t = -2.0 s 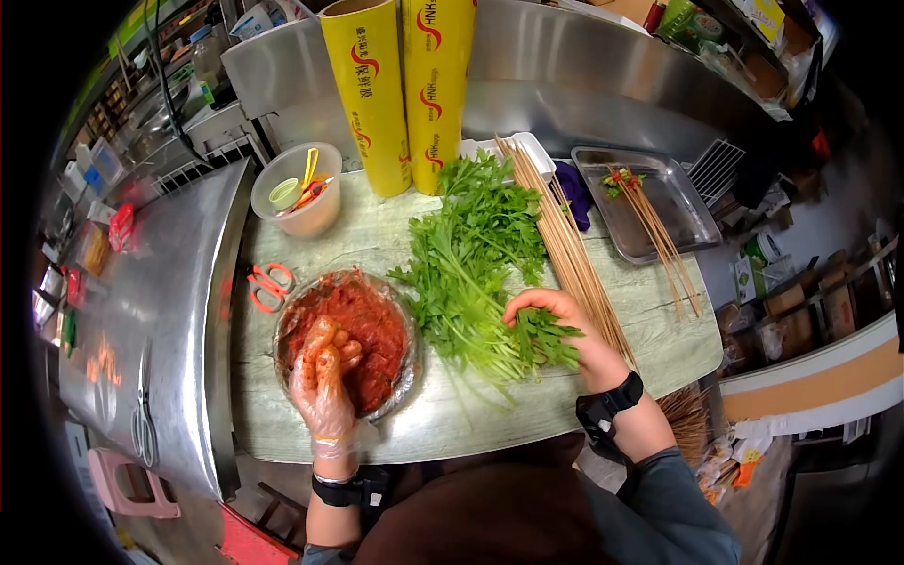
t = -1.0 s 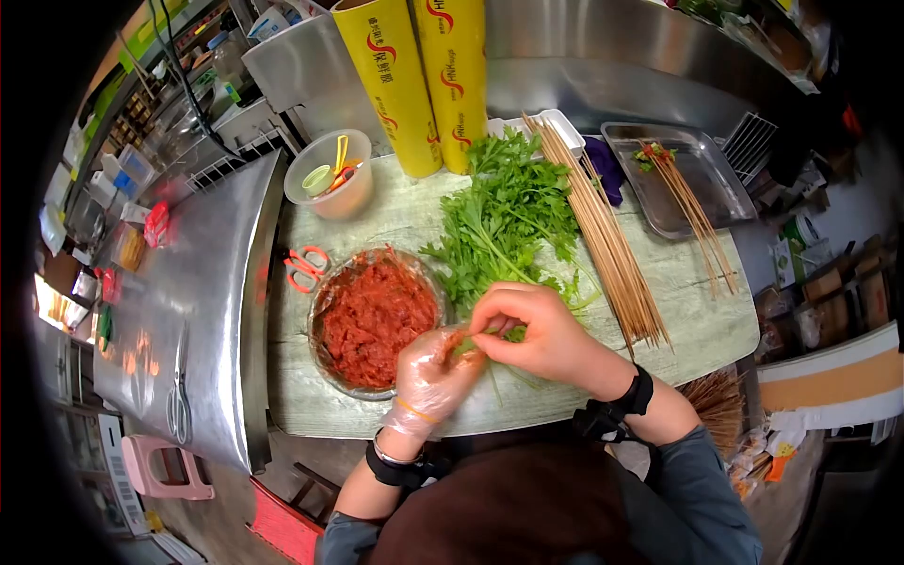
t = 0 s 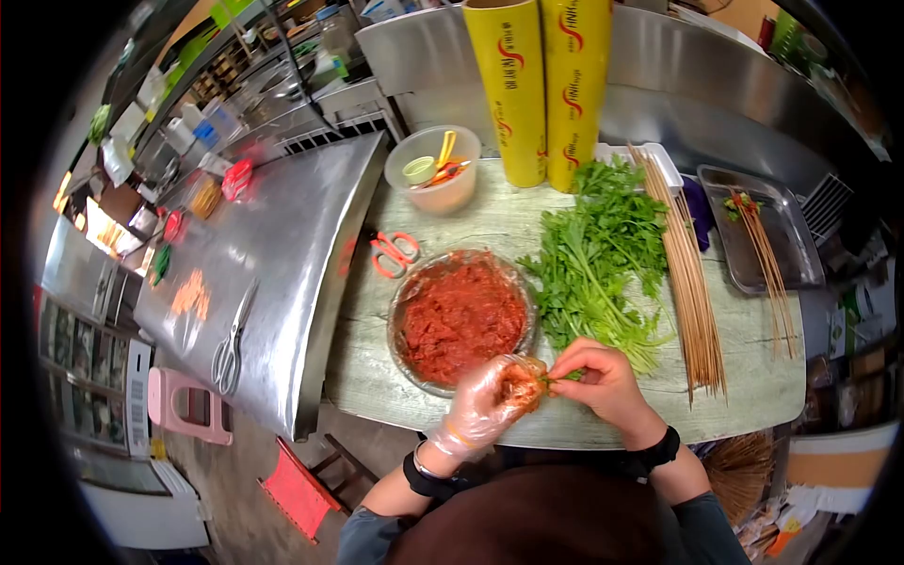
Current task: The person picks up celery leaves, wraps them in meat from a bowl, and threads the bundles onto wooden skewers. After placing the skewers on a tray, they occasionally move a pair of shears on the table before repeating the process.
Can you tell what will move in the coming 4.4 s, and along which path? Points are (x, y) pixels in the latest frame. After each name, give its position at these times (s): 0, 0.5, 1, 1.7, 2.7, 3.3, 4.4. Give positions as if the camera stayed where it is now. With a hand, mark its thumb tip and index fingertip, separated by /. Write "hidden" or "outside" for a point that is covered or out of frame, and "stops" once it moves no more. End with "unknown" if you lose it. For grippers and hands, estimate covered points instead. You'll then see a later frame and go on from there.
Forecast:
celery leaf sprig: (557, 377) (540, 405) (541, 403) (541, 403) (540, 405) (537, 407) (484, 354)
slice of marinated red meat: hidden hidden (431, 307) (404, 289) (416, 299) (449, 326) (453, 323)
left hand: (536, 393)/(535, 371) (396, 322)/(395, 307) (451, 339)/(460, 323) (413, 295)/(423, 287) (427, 305)/(431, 298) (459, 327)/(459, 315) (455, 325)/(467, 321)
right hand: (555, 389)/(554, 377) (551, 405)/(552, 397) (551, 404)/(552, 396) (551, 403)/(551, 394) (550, 404)/(551, 396) (548, 406)/(548, 395) (506, 361)/(503, 348)

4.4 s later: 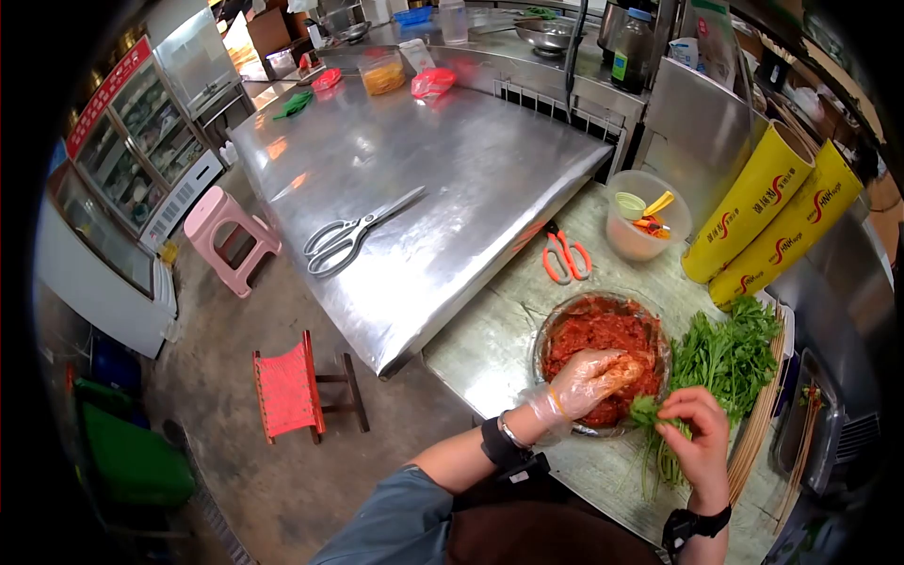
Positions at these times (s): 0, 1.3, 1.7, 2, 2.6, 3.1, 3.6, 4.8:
silver kitchen shears: (360, 229) (346, 238) (397, 126) (373, 147) (425, 197) (301, 340) (416, 220) (325, 325)
left hand: (631, 373)/(635, 374) (629, 381)/(635, 374) (633, 390)/(653, 369) (633, 388)/(651, 368) (631, 387)/(644, 372) (625, 401)/(631, 388) (633, 383)/(633, 370) (620, 402)/(626, 391)
right hand: (659, 427)/(668, 417) (382, 213)/(391, 207) (440, 175)/(455, 178) (413, 179)/(435, 185) (450, 214)/(468, 232) (325, 343)/(342, 348) (434, 245)/(449, 265) (332, 324)/(355, 320)

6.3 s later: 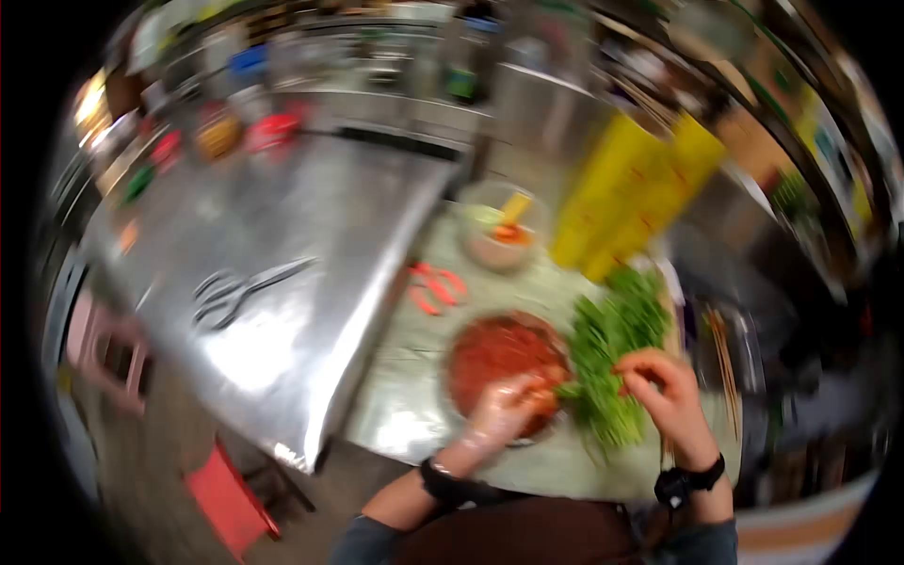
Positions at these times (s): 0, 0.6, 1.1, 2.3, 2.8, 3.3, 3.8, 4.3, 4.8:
celery leaf sprig: (565, 391) (473, 370) (476, 376) (503, 355) (510, 372) (508, 389) (501, 377) (498, 377) (474, 341)
slice of marinated red meat: (544, 395) (456, 365) (458, 368) (482, 361) (487, 372) (485, 383) (476, 376) (481, 375) (466, 353)
pair of wooden skewers: hidden hidden (691, 377) (662, 378) (670, 393) (675, 361) (687, 361) (692, 358) (687, 414)
left hand: (542, 396)/(549, 383) (553, 384)/(553, 369) (554, 391)/(555, 375) (538, 376)/(536, 364) (554, 387)/(553, 370) (560, 392)/(561, 374) (564, 387)/(558, 364) (554, 381)/(555, 368) (526, 366)/(526, 345)
right hand: (629, 378)/(624, 372) (681, 395)/(682, 391) (683, 375)/(687, 379) (667, 371)/(663, 366) (615, 402)/(601, 412) (647, 349)/(631, 357) (646, 352)/(630, 363) (644, 348)/(628, 361) (632, 395)/(614, 396)

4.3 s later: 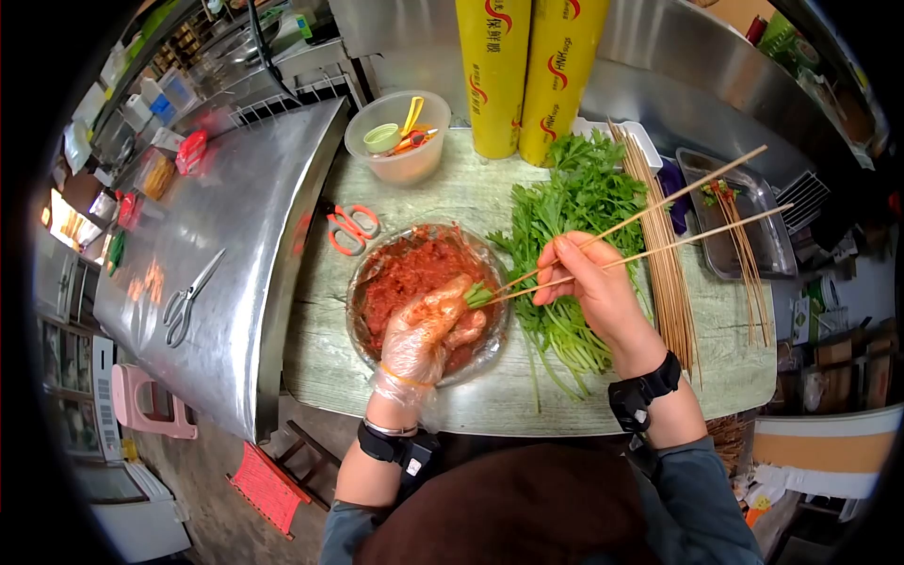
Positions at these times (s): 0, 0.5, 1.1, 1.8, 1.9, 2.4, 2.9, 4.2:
celery leaf sprig: (477, 297) (439, 265) (436, 258) (415, 266) (385, 259) (721, 187) stops
slice of marinated red meat: (460, 298) (436, 279) (434, 273) (410, 281) (381, 274) (722, 186) stops
pair of wooden skewers: (621, 246) (596, 358) (565, 413) (585, 364) (643, 329) (757, 251) (762, 261) (762, 261)
left hand: (449, 305)/(460, 286) (407, 294)/(415, 267) (405, 290)/(410, 266) (411, 292)/(411, 271) (392, 288)/(386, 258) (405, 303)/(385, 266) (406, 301)/(395, 271) (424, 309)/(421, 283)
right hand: (564, 239)/(546, 261) (533, 316)/(513, 319) (481, 334)/(471, 330) (472, 316)/(467, 305) (558, 306)/(538, 305) (772, 246)/(762, 233) (668, 254)/(665, 250) (621, 248)/(608, 241)

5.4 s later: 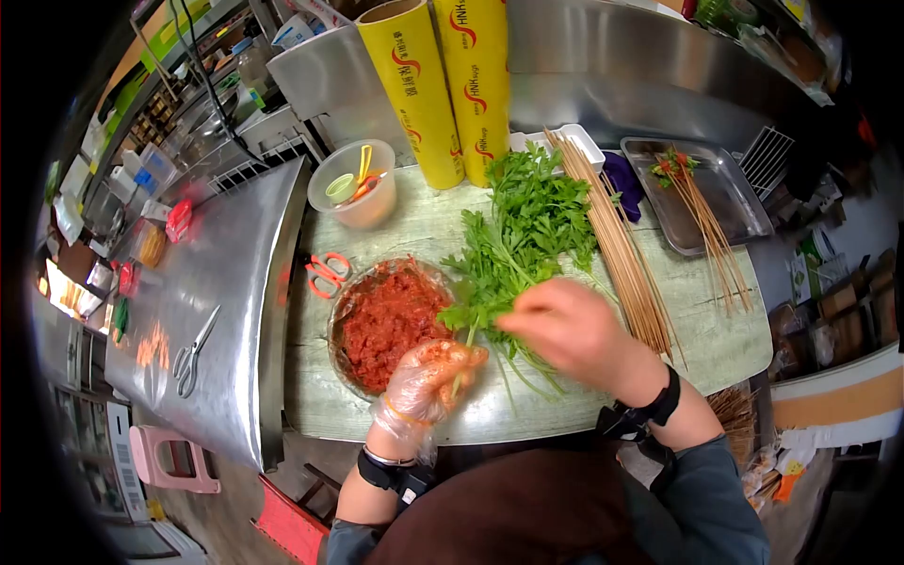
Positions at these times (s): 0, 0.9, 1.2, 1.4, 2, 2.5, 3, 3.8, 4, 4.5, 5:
celery leaf sprig: (475, 314) (476, 331) (470, 331) (459, 337) (455, 343) (480, 336) (460, 343) (484, 398) stops
slice of marinated red meat: hidden hidden hidden hidden hidden hidden hidden hidden (368, 319) (344, 315) (352, 314)
left hand: (459, 354)/(468, 350) (457, 361)/(462, 353) (458, 352)/(459, 347) (450, 350)/(454, 334) (451, 340)/(455, 326) (441, 337)/(446, 314) (451, 351)/(450, 326) (376, 333)/(369, 327) (389, 331)/(376, 324) (346, 316)/(356, 311) (359, 323)/(367, 315)
right hand: (524, 332)/(517, 314) (493, 333)/(489, 321) (490, 334)/(484, 321) (486, 345)/(484, 333) (483, 351)/(475, 337) (494, 338)/(488, 321) (474, 345)/(467, 329) (493, 395)/(491, 390) stops

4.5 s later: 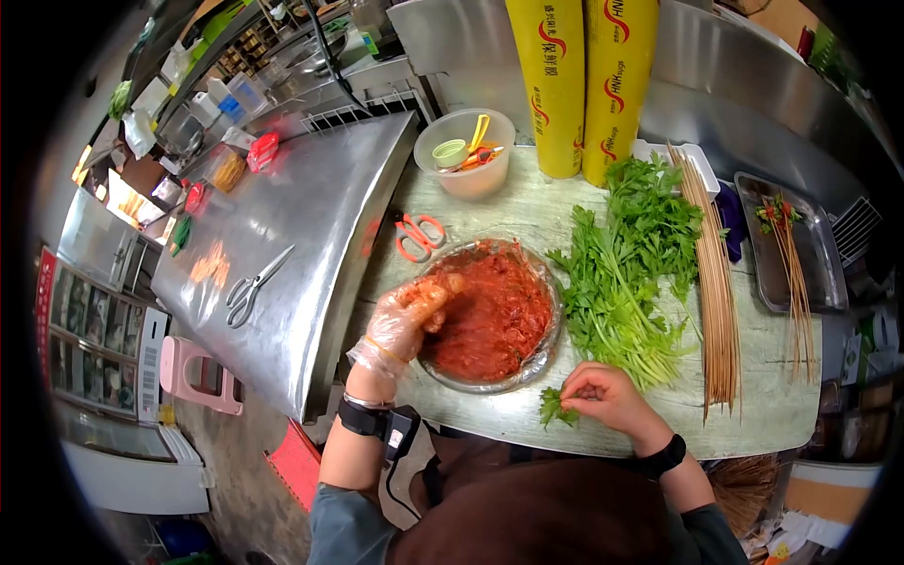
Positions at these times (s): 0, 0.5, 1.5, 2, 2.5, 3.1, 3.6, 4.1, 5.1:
celery leaf sprig: (558, 407) (557, 408) (534, 345) (528, 340) (528, 339) (491, 309) (493, 309) (524, 329) (523, 321)
slice of marinated red meat: (436, 288) (449, 291) (519, 327) (513, 327) (513, 323) (474, 307) (478, 303) (508, 317) (507, 315)
pair of wooden skewers: hidden hidden hidden hidden (734, 282) (693, 284) (619, 316) (647, 283) (671, 274)
left hand: (439, 290)/(450, 286) (455, 303)/(464, 295) (521, 342)/(529, 315) (508, 340)/(519, 321) (510, 339)/(518, 316) (477, 318)/(476, 296) (479, 316)/(482, 288) (506, 335)/(516, 311) (501, 317)/(516, 301)
right hand: (567, 405)/(567, 400) (567, 407)/(568, 401) (539, 342)/(545, 333) (681, 281)/(685, 269) (732, 283)/(737, 290) (717, 270)/(704, 271) (604, 323)/(593, 319) (628, 264)/(603, 271) (620, 264)/(603, 278)

